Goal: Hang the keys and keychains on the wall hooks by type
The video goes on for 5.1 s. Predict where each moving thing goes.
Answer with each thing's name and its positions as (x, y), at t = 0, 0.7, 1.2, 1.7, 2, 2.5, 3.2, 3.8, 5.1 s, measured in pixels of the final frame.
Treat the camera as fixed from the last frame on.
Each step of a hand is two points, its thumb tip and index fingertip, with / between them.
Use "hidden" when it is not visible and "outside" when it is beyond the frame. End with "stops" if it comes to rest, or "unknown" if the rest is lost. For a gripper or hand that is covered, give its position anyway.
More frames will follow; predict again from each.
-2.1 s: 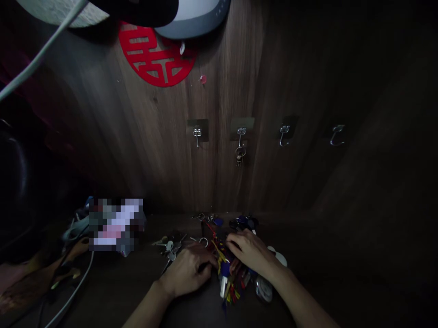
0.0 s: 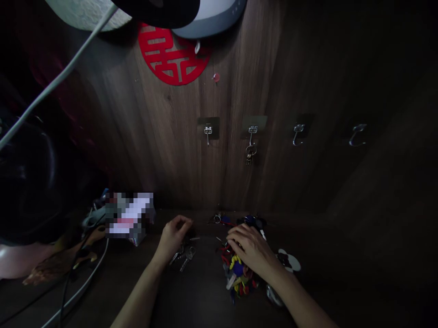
small dark key on a ring: (188, 231) (211, 236) (215, 237) (221, 236) (223, 236) (225, 237) (227, 239) (227, 241) (223, 235)
left hand: (191, 221)/(191, 226) (209, 229)/(206, 234) (211, 230)/(208, 236) (214, 235)/(218, 229) (219, 246)/(220, 229) (219, 247)/(222, 232) (220, 248)/(224, 236) (220, 244)/(223, 240) (219, 238)/(219, 241)
right hand: (230, 239)/(227, 244) (220, 245)/(220, 248) (227, 238)/(226, 245) (233, 232)/(233, 242) (235, 231)/(234, 243) (235, 231)/(234, 242) (238, 229)/(236, 240) (238, 229)/(237, 241) (232, 233)/(227, 231)

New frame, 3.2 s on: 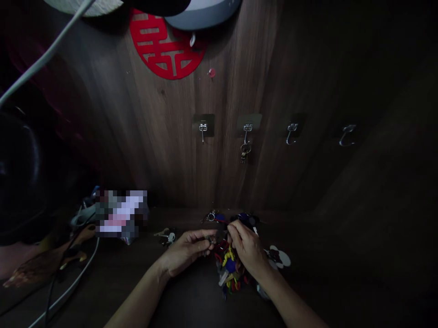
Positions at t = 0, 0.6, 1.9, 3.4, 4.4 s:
left hand: (212, 245)/(217, 233) (213, 241)/(216, 238) (212, 236)/(212, 238) (213, 231)/(212, 239) (211, 231)/(209, 238)
right hand: (231, 227)/(229, 238) (231, 226)/(230, 238) (225, 231)/(220, 229) (223, 238)/(220, 238) (221, 242)/(218, 242)

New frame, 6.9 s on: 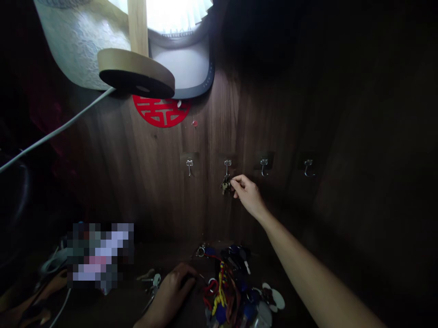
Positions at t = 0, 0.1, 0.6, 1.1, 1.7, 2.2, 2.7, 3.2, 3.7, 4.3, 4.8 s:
brass key on a ring: (146, 275) (146, 275) (146, 275) (146, 275) hidden hidden (147, 273) (149, 274) (154, 272) (172, 274) (195, 275)
left hand: (193, 279)/(198, 281) (193, 280)/(198, 281) (192, 279)/(197, 281) (179, 264)/(185, 261) (156, 266)/(161, 267) (157, 279)/(161, 279) (150, 256)/(153, 258) (154, 272)/(157, 270) (158, 269)/(157, 273) (175, 262)/(171, 267) (191, 279)/(192, 270)
right hand: (232, 181)/(232, 185) (232, 185)/(232, 187) (233, 222)/(232, 222) (224, 257)/(220, 256) (216, 278)/(210, 284) (220, 277)/(213, 284) (221, 277)/(214, 282) (221, 276)/(214, 281) (216, 280)/(209, 286) (201, 284)/(194, 274) (200, 277)/(199, 275)

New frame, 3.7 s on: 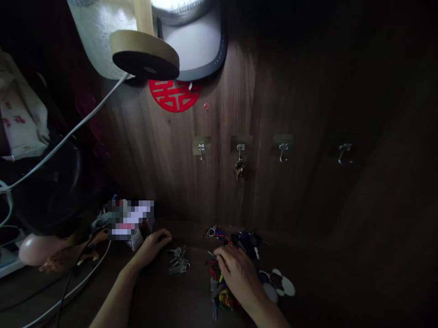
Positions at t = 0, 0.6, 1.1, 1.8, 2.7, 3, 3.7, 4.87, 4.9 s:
brass key on a ring: (169, 241) (183, 243) (204, 247) (210, 245) (212, 247) (217, 241) (241, 174) (240, 170) (240, 170)
left hand: (172, 238)/(171, 241) (184, 233)/(182, 237) (197, 248)/(199, 242) (200, 241)/(205, 241) (206, 249)/(210, 250) (204, 249)/(208, 251) (206, 252)/(210, 258) stops
right hand: (221, 255)/(215, 259) (207, 255)/(201, 247) (206, 249)/(206, 248) (216, 237)/(216, 246) (215, 236)/(216, 246) (218, 232)/(219, 241) (241, 167)/(242, 173) (241, 194)/(243, 200) (241, 197)/(243, 203)

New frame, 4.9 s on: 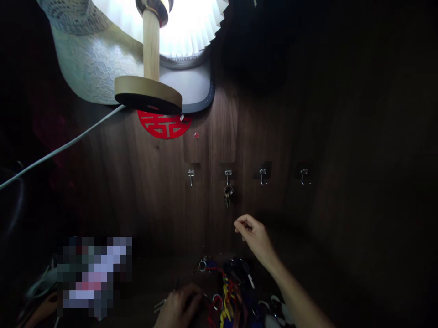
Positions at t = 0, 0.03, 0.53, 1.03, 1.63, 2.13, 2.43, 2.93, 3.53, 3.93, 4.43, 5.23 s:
silver square-head key on a ring: hidden hidden hidden (166, 326) (166, 326) (166, 326) (166, 326) (166, 326) outside (195, 301) (191, 296) (199, 287)
silver round-head key: hidden hidden hidden (169, 301) (165, 306) (163, 306) (165, 307) (157, 303) hidden hidden hidden hidden
left hand: (199, 295)/(204, 303) (199, 295)/(204, 303) (197, 294)/(203, 300) (167, 273)/(169, 267) (163, 304)/(170, 293) (167, 293)/(168, 300) (170, 281)/(169, 289) (161, 274)/(161, 283) (166, 284)/(168, 289) (192, 302)/(197, 295) (193, 293)/(194, 281) (196, 296)/(201, 297)
right hand: (235, 222)/(236, 227) (235, 225)/(236, 231) (232, 277)/(232, 285) (230, 285)/(227, 293) (230, 287)/(228, 293) (229, 287)/(227, 293) (227, 280)/(224, 285) (187, 314)/(182, 318) (194, 314)/(188, 319) (200, 291)/(201, 296) (194, 293)/(197, 286) (208, 280)/(210, 270)

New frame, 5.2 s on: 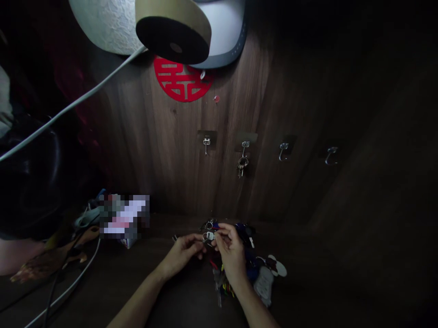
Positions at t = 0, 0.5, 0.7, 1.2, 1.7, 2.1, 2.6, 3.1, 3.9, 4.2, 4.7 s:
silver square-head key on a ring: (209, 237) (202, 242) (202, 242) (206, 240) (221, 233) (245, 208) (256, 166) (245, 166) stops
left hand: (206, 242)/(209, 244) (203, 239)/(207, 248) (203, 238)/(207, 245) (201, 237)/(204, 237) (193, 233)/(194, 234) (186, 228)/(188, 231) (187, 228)/(189, 231) (188, 227)/(189, 230) (185, 224)/(184, 226) (173, 220)/(174, 219) (177, 255)/(184, 242)
right hand: (216, 233)/(218, 227) (216, 236)/(212, 236) (212, 239)/(206, 238) (215, 237)/(212, 239) (226, 229)/(224, 233) (249, 199)/(247, 202) (259, 154)/(256, 159) (251, 155)/(248, 158) (238, 209)/(235, 206) (216, 235)/(211, 234) (211, 250)/(204, 252)

